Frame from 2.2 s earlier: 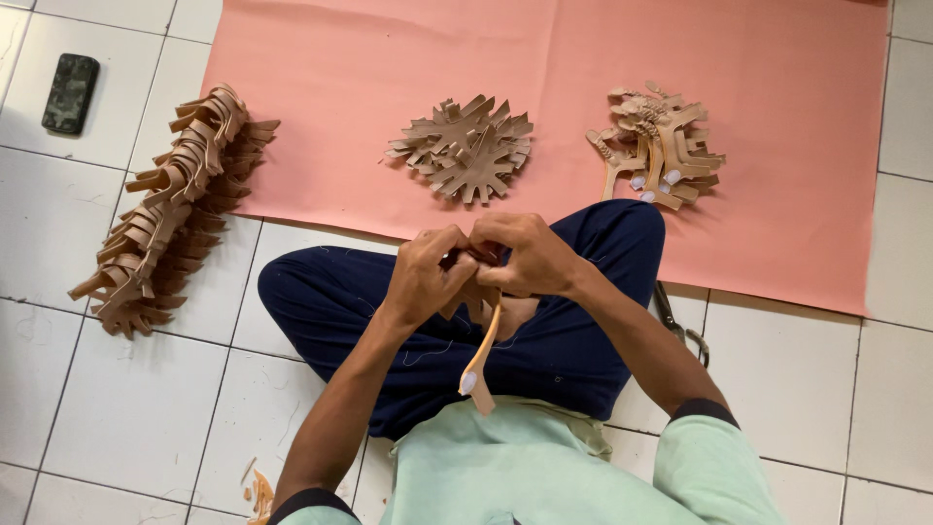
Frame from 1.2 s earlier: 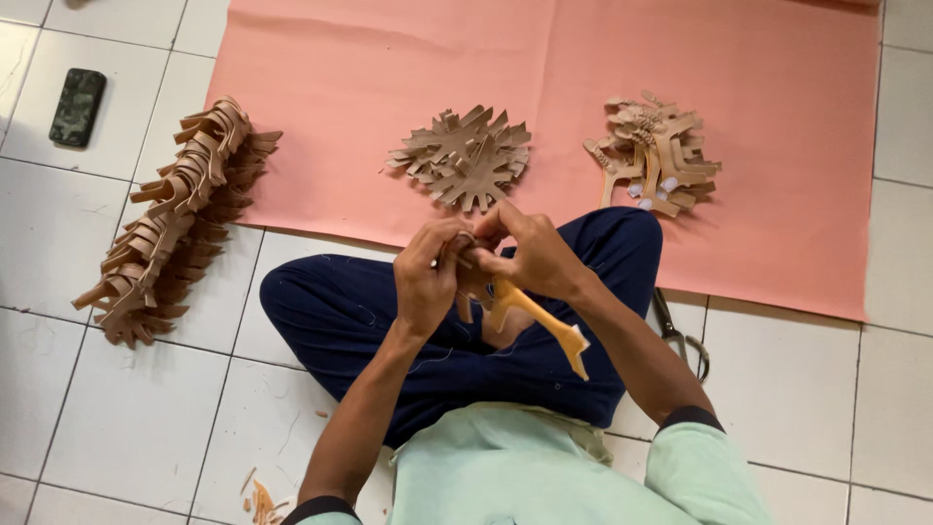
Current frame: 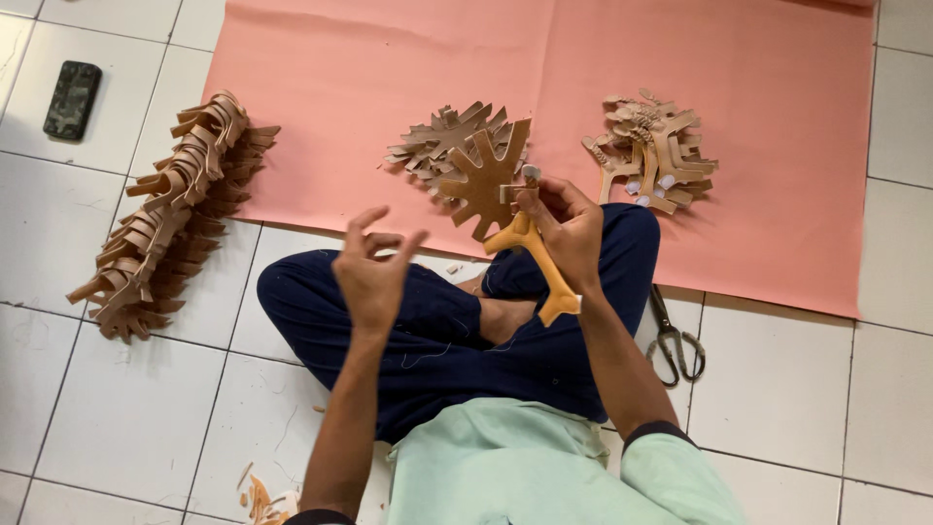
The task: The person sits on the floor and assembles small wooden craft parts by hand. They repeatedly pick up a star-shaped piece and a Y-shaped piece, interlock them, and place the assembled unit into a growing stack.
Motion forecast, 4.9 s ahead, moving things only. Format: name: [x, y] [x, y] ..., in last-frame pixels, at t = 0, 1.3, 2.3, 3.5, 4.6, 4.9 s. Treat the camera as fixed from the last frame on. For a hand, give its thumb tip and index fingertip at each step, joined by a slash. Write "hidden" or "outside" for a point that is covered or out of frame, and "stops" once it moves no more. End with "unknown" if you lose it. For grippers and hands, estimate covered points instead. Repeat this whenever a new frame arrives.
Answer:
tan star-shaped piece: [484, 178] [453, 211] [451, 212] [330, 168] stops
tan Y-shaped strap piece: [535, 255] [473, 253] [463, 262] [347, 186] [339, 185] [339, 185]
tan Y-shaped strap piece: [609, 171] [609, 171] [609, 171] [578, 174] [476, 202] [478, 212]
left hand: [417, 235]/[384, 211] [456, 228]/[476, 221] [451, 247]/[450, 226] [363, 207]/[359, 207] [468, 203]/[451, 178] [472, 219]/[471, 193]
right hand: [526, 196]/[527, 181] [488, 225]/[483, 209] [473, 245]/[469, 228] [568, 164]/[585, 153] [475, 214]/[474, 191] [482, 224]/[485, 202]

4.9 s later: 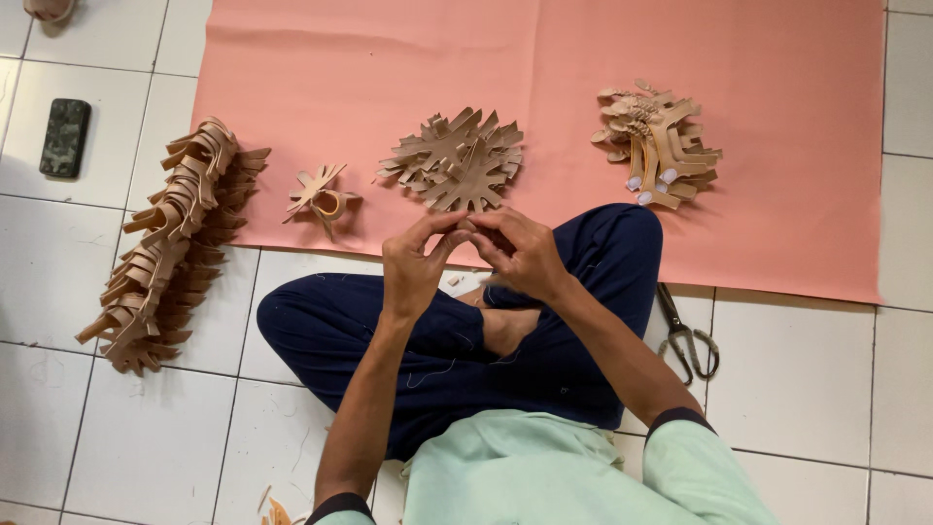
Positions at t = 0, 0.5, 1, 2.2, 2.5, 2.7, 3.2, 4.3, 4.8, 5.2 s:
tan Y-shaped strap piece: [471, 229] [511, 289] [510, 322] [538, 332] [534, 322] [547, 322] [532, 330] [482, 285] [470, 277] [472, 293]
tan star-shaped piece: hidden hidden [469, 182] [458, 198] [464, 215] [468, 221] [470, 229] [455, 266] [454, 258] [453, 271]
left hand: [466, 235]/[463, 209] [460, 238]/[461, 229] [481, 251]/[481, 241] [460, 249]/[453, 223] [464, 263]/[458, 235] [467, 265]/[466, 241] [464, 266]/[456, 236] [476, 287]/[471, 264] [466, 275]/[461, 256] [470, 292]/[467, 269]
right hand: [476, 238]/[478, 217] [469, 242]/[466, 218] [491, 256]/[488, 246] [504, 258]/[497, 254] [488, 262]/[483, 254] [485, 263]/[478, 252] [483, 272]/[493, 256] [487, 285]/[492, 274] [484, 276]/[484, 249] [483, 290]/[477, 273]

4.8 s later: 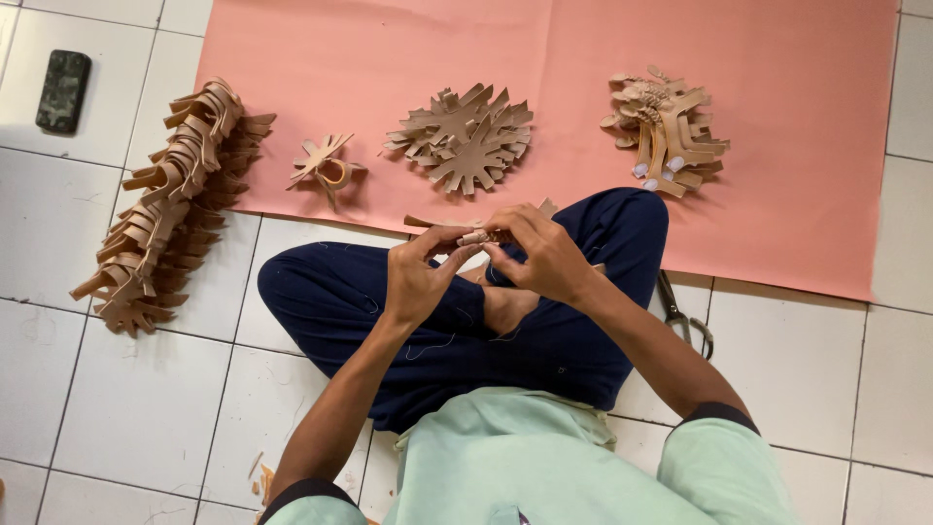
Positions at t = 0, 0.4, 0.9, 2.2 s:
tan Y-shaped strap piece: [484, 241] [485, 256] [499, 260] [489, 303]
tan star-shaped piece: [464, 227] [462, 241] [448, 217] [437, 227]
left hand: [473, 248]/[469, 229] [476, 266]/[474, 242] [463, 232]/[462, 220] [452, 229]/[451, 228]
right hand: [490, 250]/[493, 223] [489, 264]/[484, 246] [474, 248]/[471, 215] [463, 242]/[459, 225]

